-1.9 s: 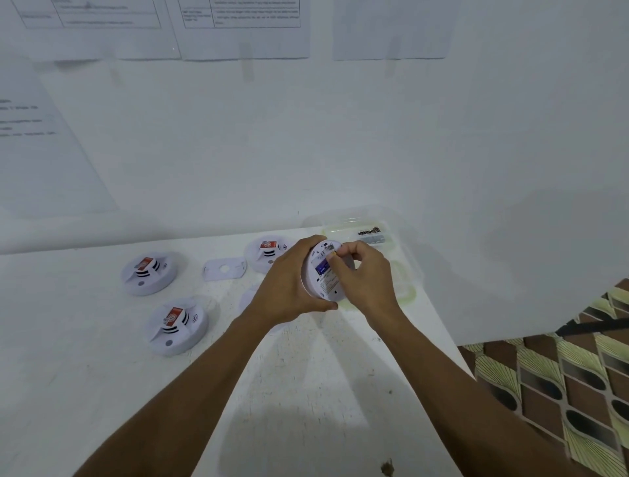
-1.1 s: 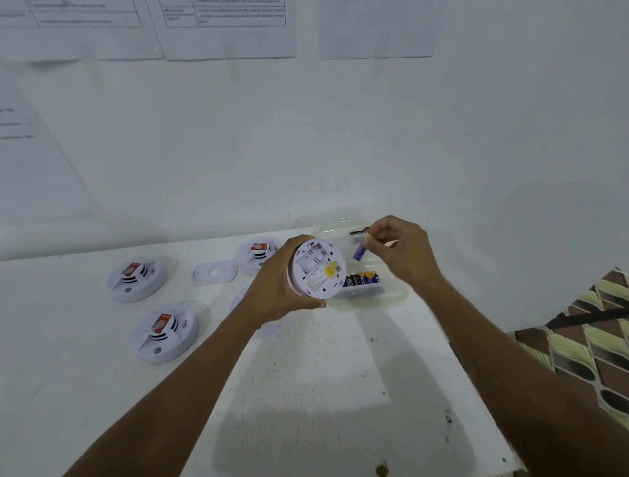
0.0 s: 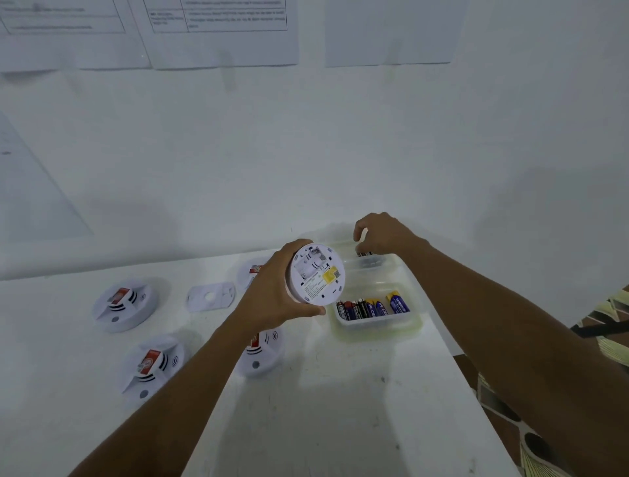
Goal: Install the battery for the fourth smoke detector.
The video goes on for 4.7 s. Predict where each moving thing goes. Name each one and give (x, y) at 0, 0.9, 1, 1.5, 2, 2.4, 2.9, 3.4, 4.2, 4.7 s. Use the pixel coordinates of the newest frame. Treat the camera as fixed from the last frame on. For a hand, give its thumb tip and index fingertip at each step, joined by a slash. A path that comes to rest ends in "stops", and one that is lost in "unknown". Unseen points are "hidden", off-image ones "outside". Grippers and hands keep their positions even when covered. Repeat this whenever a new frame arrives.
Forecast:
white round smoke detector: (316, 273) (309, 271) (305, 273) (302, 276) (303, 267) (304, 265) (300, 270) (256, 293) (129, 304) (124, 303)
black battery: hidden (310, 258) (304, 264) (299, 270) (300, 260) (301, 260) (298, 264) (236, 276) (125, 297) (120, 295)
black battery: hidden hidden hidden hidden (366, 252) (357, 251) (314, 239) (244, 280) (114, 290) (110, 289)
left hand: (329, 310)/(314, 246) (322, 306)/(307, 244) (321, 307)/(305, 244) (322, 309)/(302, 246) (315, 302)/(301, 241) (316, 300)/(301, 241) (312, 304)/(299, 244) (272, 327)/(256, 267) (140, 343)/(128, 275) (133, 341)/(124, 275)
right hand: (358, 251)/(359, 244) (314, 245)/(322, 244) (312, 250)/(321, 252) (313, 270)/(312, 262) (364, 245)/(362, 240) (355, 256)/(358, 245) (319, 243)/(319, 234) (240, 287)/(249, 274) (208, 298)/(202, 278) (202, 288)/(193, 268)

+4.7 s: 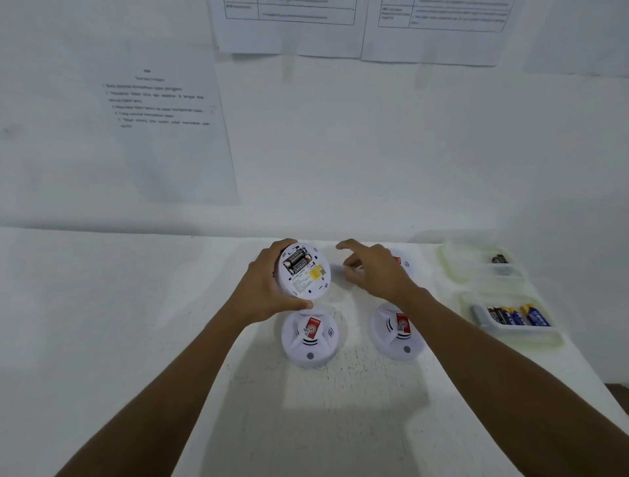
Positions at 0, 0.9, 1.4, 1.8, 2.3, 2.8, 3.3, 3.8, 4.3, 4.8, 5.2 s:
white round smoke detector: (303, 271) (337, 273) (337, 273) (339, 272) (331, 266) (355, 279) (351, 268) stops
left hand: (315, 307)/(298, 245) (365, 301)/(335, 253) (362, 303)/(336, 245) (363, 299)/(339, 245) (361, 295)/(330, 238) (340, 275)/(335, 243) (339, 274)/(332, 241) (336, 272)/(329, 241) (338, 272)/(333, 241) stops
right hand: (347, 269)/(339, 249) (336, 284)/(341, 257) (336, 283)/(340, 257) (337, 272)/(348, 253) (334, 270)/(343, 242) (366, 248)/(371, 242) (350, 286)/(366, 252) (345, 285)/(364, 249) (347, 284)/(364, 248) (362, 272)/(363, 247) (364, 272)/(362, 249)

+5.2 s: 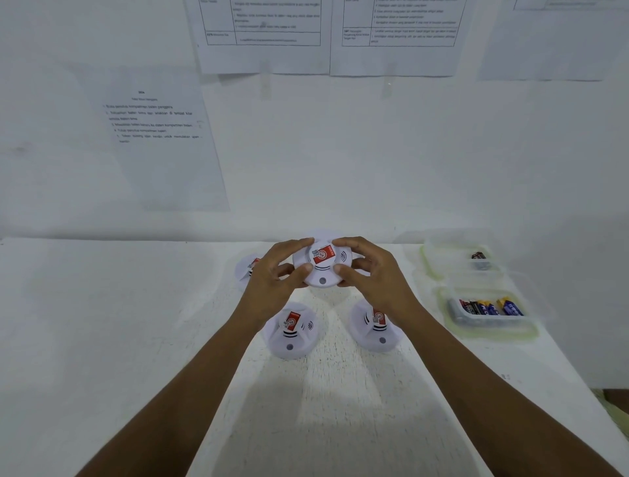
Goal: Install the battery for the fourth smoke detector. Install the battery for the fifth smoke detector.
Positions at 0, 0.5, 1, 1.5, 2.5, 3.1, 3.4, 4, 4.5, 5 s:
white round smoke detector: (322, 260) (321, 259) (323, 258) (323, 256) (323, 258) (319, 264) (317, 276) (316, 268) stops
left hand: (311, 263)/(310, 240) (311, 263)/(309, 241) (314, 261)/(310, 238) (315, 260)/(309, 237) (316, 266)/(310, 239) (313, 271)/(310, 246) (311, 278)/(308, 257) (319, 267)/(315, 244) (371, 279)/(370, 248) (366, 250)/(358, 236)
right hand: (335, 265)/(334, 244) (333, 264)/(333, 243) (335, 261)/(335, 242) (335, 260)/(335, 240) (335, 265)/(335, 241) (328, 273)/(328, 248) (324, 282)/(323, 267) (343, 252)/(342, 239) (397, 267)/(387, 254) (390, 257)/(397, 231)

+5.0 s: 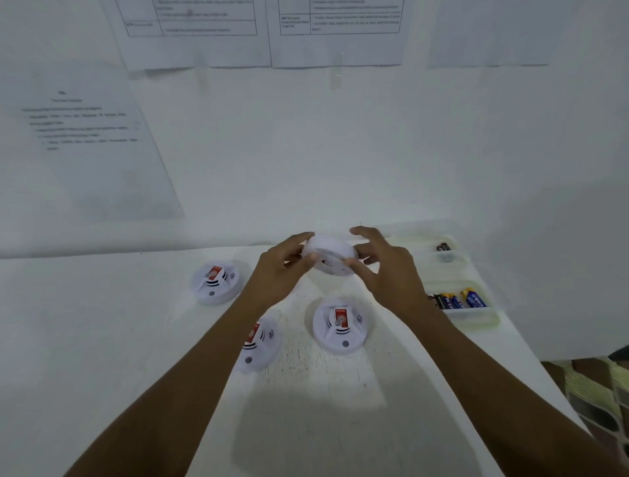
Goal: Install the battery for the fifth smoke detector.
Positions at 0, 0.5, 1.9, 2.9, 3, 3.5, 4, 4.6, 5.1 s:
white round smoke detector: (329, 255) (337, 297) (337, 289) (315, 276) (323, 278) (348, 289) (347, 301) (437, 297) (452, 302)
white plastic mounting plate: hidden (337, 286) (337, 278) (353, 273) hidden hidden hidden hidden hidden
blue and yellow battery: hidden hidden hidden (306, 261) (314, 262) (342, 266) (341, 277) (473, 297) hidden
blue and yellow battery: hidden hidden hidden (310, 269) (318, 270) (346, 275) (350, 283) (407, 283) (417, 287)
left hand: (320, 253)/(315, 237) (345, 325)/(324, 255) (343, 317)/(336, 256) (323, 309)/(310, 251) (333, 310)/(321, 251) (357, 318)/(348, 260) (361, 326)/(348, 268) (419, 331)/(408, 262) (431, 334)/(417, 266)
right hand: (347, 259)/(353, 230) (364, 283)/(357, 264) (331, 298)/(334, 252) (346, 248)/(342, 237) (331, 257)/(329, 237) (331, 276)/(344, 241) (335, 286)/(333, 266) (467, 282)/(467, 274) (461, 273)/(458, 270)

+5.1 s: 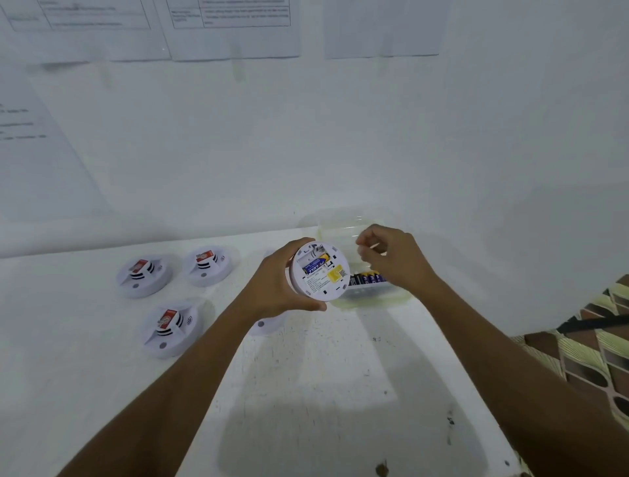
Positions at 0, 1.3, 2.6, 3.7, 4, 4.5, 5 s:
white round smoke detector: (319, 270) (317, 264) (313, 240) (295, 243) (289, 244) (284, 236) (286, 238)
blue and yellow battery: (316, 264) (372, 253) (373, 269) hidden hidden hidden hidden
black battery: hidden hidden (361, 232) (293, 242) (286, 240) (280, 230) (282, 232)
black battery: hidden hidden (319, 204) (319, 204) (319, 204) (319, 204) (305, 202)
left hand: (328, 306)/(318, 245) (326, 299)/(316, 240) (323, 270)/(311, 219) (311, 273)/(298, 221) (302, 274)/(289, 223) (293, 263)/(281, 215) (295, 264)/(284, 220)
right hand: (363, 250)/(360, 247) (374, 246)/(376, 243) (370, 228)/(359, 222) (301, 232)/(305, 229) (299, 241)/(298, 239) (327, 239)/(333, 231) (331, 235)/(333, 225)

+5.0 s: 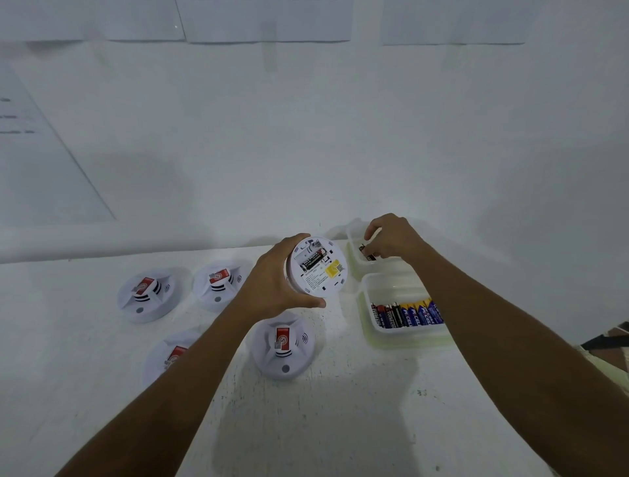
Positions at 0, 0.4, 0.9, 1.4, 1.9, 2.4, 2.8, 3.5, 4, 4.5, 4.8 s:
white round smoke detector: (317, 266) (324, 272) (300, 294) (263, 303) (234, 292) (246, 295) (247, 297) (238, 294) (239, 293) (260, 291) (258, 295)
white plastic mounting plate: hidden hidden hidden (300, 292) (293, 287) (285, 278) (255, 296) (238, 295) hidden hidden hidden
black battery: (313, 260) (319, 265) (291, 279) (260, 293) (229, 284) (242, 286) hidden hidden hidden hidden hidden
black battery: (367, 252) (349, 291) hidden (15, 433) outside outside hidden hidden hidden hidden hidden
left hand: (329, 301)/(315, 242) (337, 309)/(321, 246) (318, 333)/(303, 263) (275, 342)/(264, 270) (243, 332)/(232, 262) (255, 336)/(249, 263) (264, 339)/(255, 265) (259, 332)/(242, 262) (255, 325)/(236, 262) (245, 300)/(241, 255) (251, 311)/(250, 269)
right hand: (364, 256)/(367, 244) (347, 240)/(348, 229) (286, 289)/(288, 276) (289, 267)/(296, 246) (293, 296)/(292, 268) (290, 252)/(297, 238) (252, 288)/(255, 275) (233, 293)/(246, 269) (242, 289)/(253, 250) (280, 271)/(284, 260) (286, 292)/(284, 275)

